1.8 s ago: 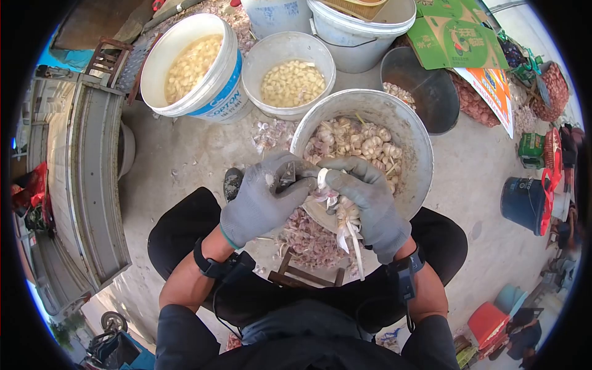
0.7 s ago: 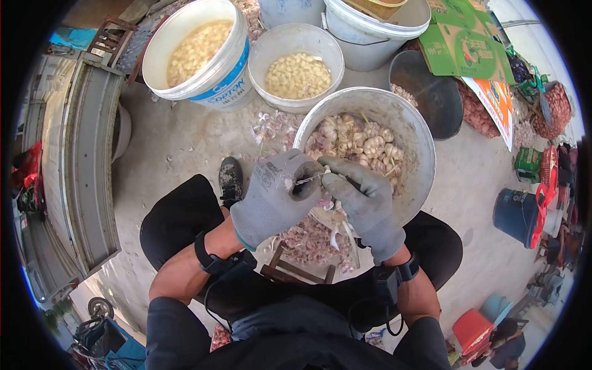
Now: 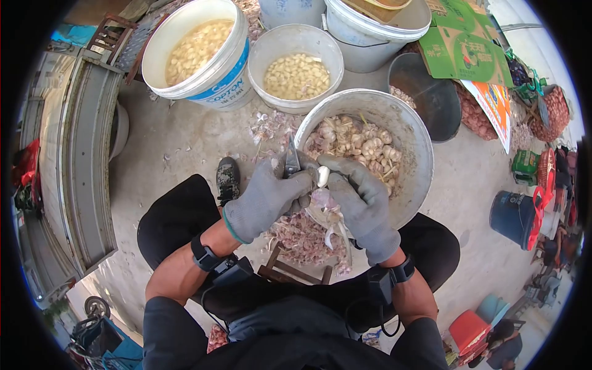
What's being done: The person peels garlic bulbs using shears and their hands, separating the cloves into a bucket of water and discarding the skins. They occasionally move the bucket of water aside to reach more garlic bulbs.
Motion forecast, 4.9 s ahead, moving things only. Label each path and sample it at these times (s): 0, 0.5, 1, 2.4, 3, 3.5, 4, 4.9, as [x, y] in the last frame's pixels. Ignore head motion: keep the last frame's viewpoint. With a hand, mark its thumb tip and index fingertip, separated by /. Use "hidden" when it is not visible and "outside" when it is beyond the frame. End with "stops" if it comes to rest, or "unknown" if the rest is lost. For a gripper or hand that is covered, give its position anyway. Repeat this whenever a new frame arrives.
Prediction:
small metal shear-blade knife: [292, 162] [284, 162] [301, 178] [289, 167] [266, 159] [288, 181] [267, 163] [274, 166]
garlic bulb with stalk: [328, 202] [333, 199] [332, 204] [319, 202] [335, 198] [323, 200] [325, 197] [303, 196]
peeled garlic clove: [323, 176] [316, 166] [325, 168] [314, 171] [321, 174] [309, 171] [311, 176] [307, 184]
left hand: [311, 176]/[315, 174] [307, 169]/[312, 165] [311, 179]/[312, 171] [306, 176]/[306, 172] [269, 166]/[257, 156] [302, 185]/[303, 166] [279, 167]/[273, 160] [292, 172]/[297, 183]
right hand: [330, 183]/[321, 163] [333, 181]/[328, 163] [329, 181]/[327, 166] [323, 183]/[317, 161] [332, 176]/[325, 157] [318, 171]/[314, 158] [321, 172]/[312, 160] [293, 189]/[296, 159]

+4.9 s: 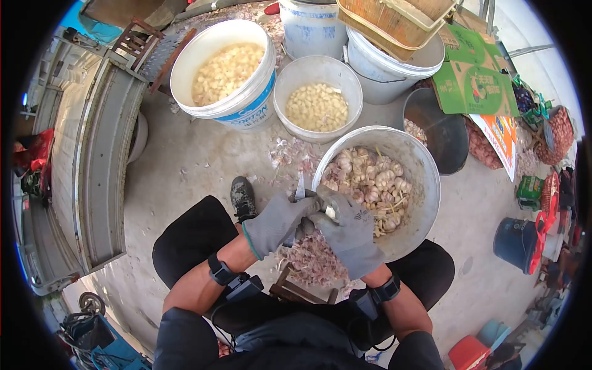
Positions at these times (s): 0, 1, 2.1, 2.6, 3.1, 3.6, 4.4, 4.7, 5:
small metal shear-blade knife: [300, 194] [370, 197] [348, 188] [344, 186] [343, 187] [344, 190] [279, 118] [272, 119] [303, 149]
garlic bulb with stalk: [326, 224] [367, 211] [374, 222] [380, 217] [370, 223] [364, 220] [371, 246] [364, 245] [354, 249]
peeled garlic clove: [330, 213] hidden [371, 204] [374, 198] [368, 201] [363, 196] [289, 76] hidden hidden
left hand: [316, 201]/[319, 211] [371, 215]/[372, 192] [371, 198]/[370, 196] [368, 193]/[372, 187] [368, 193]/[370, 198] [365, 199]/[359, 201] [278, 80]/[294, 82] [283, 92]/[301, 96] [323, 128]/[335, 131]
right hand: [317, 216]/[321, 191] [358, 218]/[377, 178] [383, 205]/[379, 204] [391, 201]/[385, 195] [374, 215]/[372, 210] [370, 214]/[367, 213] [367, 223]/[360, 220] [360, 224]/[352, 221] [342, 229]/[335, 229]

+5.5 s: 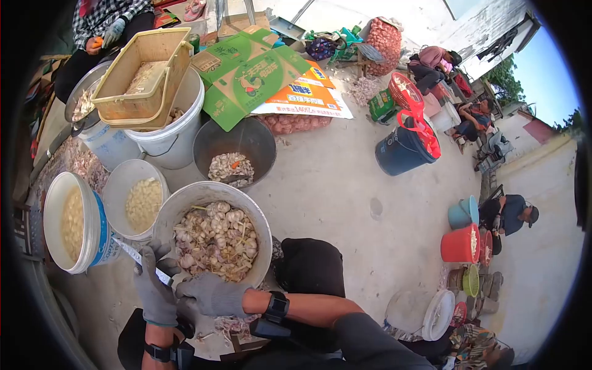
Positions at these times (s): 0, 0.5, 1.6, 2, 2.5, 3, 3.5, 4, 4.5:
small metal shear-blade knife: [142, 260] [136, 255] [186, 249] [163, 241] [166, 251] [177, 246] [185, 255] [209, 262] [173, 248]
garlic bulb with stalk: hidden hidden [204, 247] [189, 239] [184, 238] [194, 243] [205, 246] [207, 252] [205, 258]
left hand: [146, 245]/[160, 242] [147, 245]/[154, 241] [196, 257]/[191, 251] [176, 249]/[180, 247] [173, 251]/[175, 246] [191, 252]/[187, 246] [199, 258]/[186, 239] [196, 271]/[197, 254] [185, 259]/[185, 259]
right hand: [185, 300]/[184, 294] outside/[176, 358] [202, 219]/[194, 219] [206, 228]/[204, 226] [190, 253]/[187, 228] [196, 258]/[190, 228] [213, 258]/[199, 225] [215, 265]/[198, 233] [215, 270]/[197, 243]

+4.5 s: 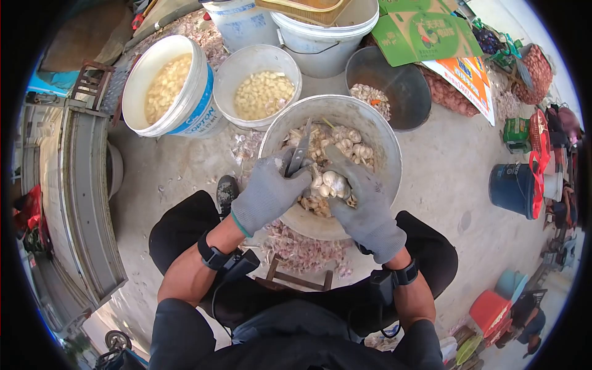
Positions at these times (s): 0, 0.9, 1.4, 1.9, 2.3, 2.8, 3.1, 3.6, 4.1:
small metal shear-blade knife: [300, 154] [324, 164] [316, 149] [308, 149] [315, 159] [303, 166] [300, 154] [307, 143] [336, 163]
garlic bulb with stalk: [333, 184] [336, 180] [334, 180] [344, 178] [349, 175] [353, 179] [350, 177] [359, 172] [364, 172]
left hand: [308, 174]/[306, 173] [332, 181]/[326, 165] [321, 166]/[319, 172] [321, 160]/[324, 165] [332, 167]/[330, 163] [316, 151]/[315, 156] [310, 146]/[315, 149] [322, 152]/[324, 146] [336, 180]/[334, 152]
right hand: [334, 201]/[334, 163] [334, 195]/[338, 156] [321, 191]/[329, 156] [329, 181]/[339, 162] [340, 175]/[344, 158] [336, 184]/[339, 165] [332, 182]/[334, 171] [361, 169]/[359, 157] [350, 174]/[344, 157]

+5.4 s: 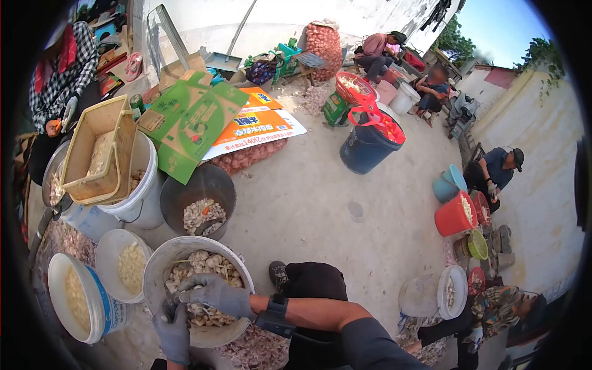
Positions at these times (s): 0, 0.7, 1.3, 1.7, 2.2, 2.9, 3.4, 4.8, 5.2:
garlic bulb with stalk: [192, 291] [192, 293] [182, 299] [185, 300] [188, 303] [185, 302] [183, 307] [187, 304] [186, 301]
left hand: [181, 307]/[179, 300] [180, 306]/[181, 305] [175, 307]/[175, 302] [182, 310]/[174, 302] [181, 310]/[177, 309] [175, 311]/[174, 307] [173, 310]/[173, 312] stops
right hand: [185, 298]/[180, 292] [185, 298]/[183, 294] [179, 299]/[174, 294] [183, 302]/[178, 295] [195, 308]/[180, 307] [186, 301]/[177, 296] [183, 307]/[175, 298] [187, 314]/[171, 293] [185, 309]/[172, 292]

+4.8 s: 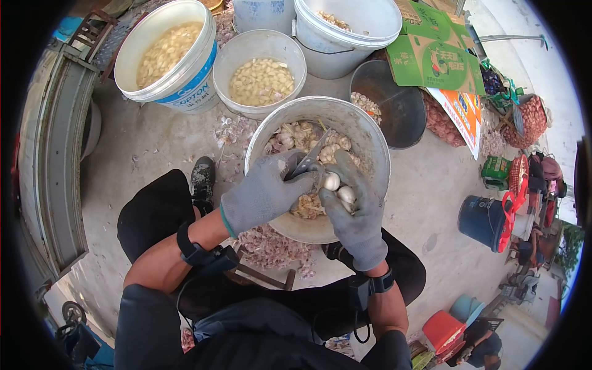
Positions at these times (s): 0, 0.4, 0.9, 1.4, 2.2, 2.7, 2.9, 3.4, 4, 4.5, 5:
small metal shear-blade knife: [309, 160] [309, 154] [310, 160] [302, 153] [312, 166] [309, 158] [315, 166] [318, 169] [320, 168] [317, 162] [317, 168]
left hand: [314, 178]/[307, 176] [316, 174]/[310, 178] [316, 183]/[313, 188] [313, 173]/[310, 176] [327, 179]/[321, 175] [328, 176]/[326, 168] [321, 182]/[318, 169] [317, 187]/[313, 179] [321, 182]/[316, 175] [316, 182]/[313, 178] [320, 181]/[317, 169]
right hand: [324, 194]/[334, 159] [332, 190]/[336, 160] [321, 199]/[324, 171] [329, 189]/[328, 165] [326, 195]/[333, 174] [333, 187]/[332, 171] [334, 185]/[334, 170] [329, 195]/[331, 178] stops

